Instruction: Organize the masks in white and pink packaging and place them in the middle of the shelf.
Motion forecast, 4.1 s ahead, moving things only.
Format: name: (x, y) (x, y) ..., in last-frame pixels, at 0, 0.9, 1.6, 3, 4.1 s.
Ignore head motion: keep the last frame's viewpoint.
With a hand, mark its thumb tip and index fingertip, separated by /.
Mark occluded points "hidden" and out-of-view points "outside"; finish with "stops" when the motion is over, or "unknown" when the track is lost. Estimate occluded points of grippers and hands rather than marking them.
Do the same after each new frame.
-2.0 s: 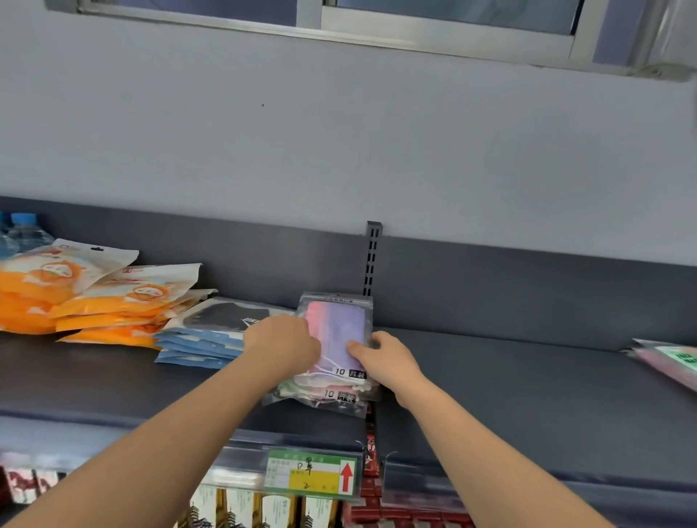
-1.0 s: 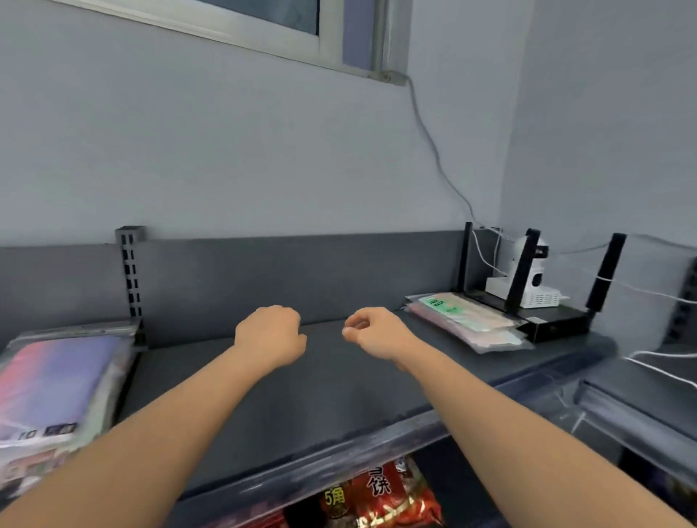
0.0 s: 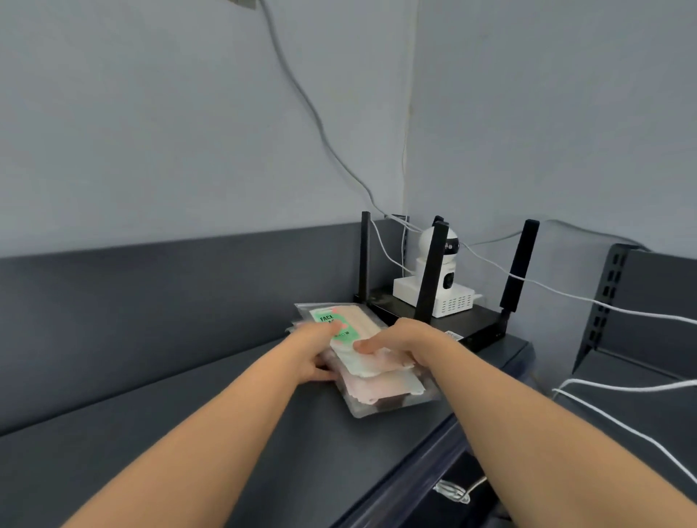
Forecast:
white and pink mask packs with green label: (366, 357) (289, 307) (267, 321) hidden hidden
left hand: (343, 327)/(343, 332) (270, 310)/(253, 264) (271, 394)/(243, 344) unknown
right hand: (355, 348)/(389, 336) (303, 312)/(324, 282) (284, 369)/(299, 327) unknown

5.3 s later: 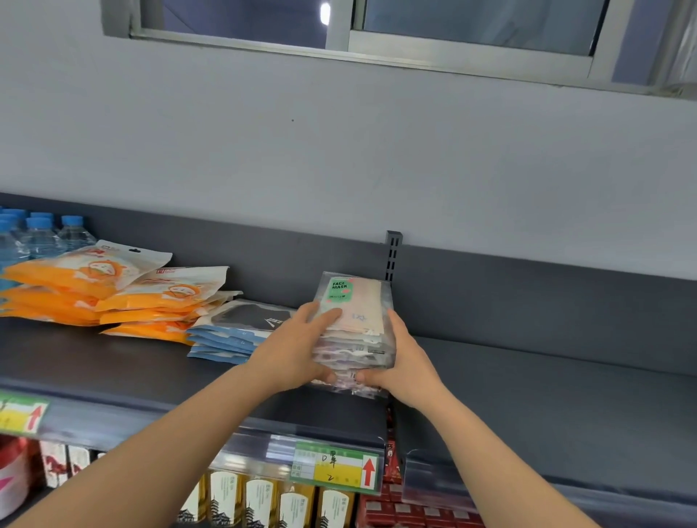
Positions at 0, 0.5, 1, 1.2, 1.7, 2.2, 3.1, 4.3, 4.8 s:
white and pink mask packs with green label: (354, 314) (352, 315) (354, 315) (353, 316) (351, 313) (354, 315) (370, 319) stops
left hand: (336, 377)/(339, 303) (329, 384)/(326, 285) (327, 390)/(330, 292) (343, 368)/(331, 288) (343, 352)/(332, 298) (289, 355)/(288, 315) (228, 350)/(239, 324) (128, 320)/(154, 277) (49, 325)/(97, 255)
right hand: (350, 375)/(366, 310) (362, 384)/(386, 319) (357, 389)/(376, 320) (363, 360)/(392, 304) (365, 350)/(379, 307) (312, 316)/(322, 289) (250, 362)/(264, 326) (152, 336)/(170, 286) (94, 330)/(122, 273)

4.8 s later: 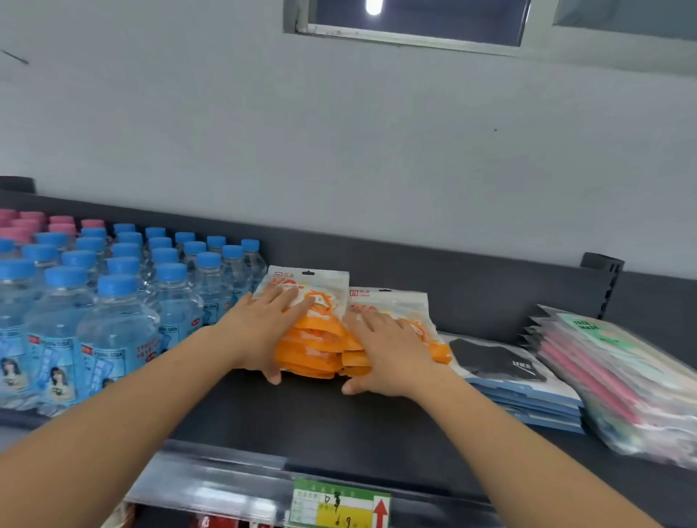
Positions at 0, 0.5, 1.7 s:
left hand: (283, 375)/(314, 290) (273, 367)/(309, 287) (323, 345)/(323, 297)
right hand: (341, 383)/(343, 311) (312, 375)/(318, 299) (358, 354)/(376, 304)

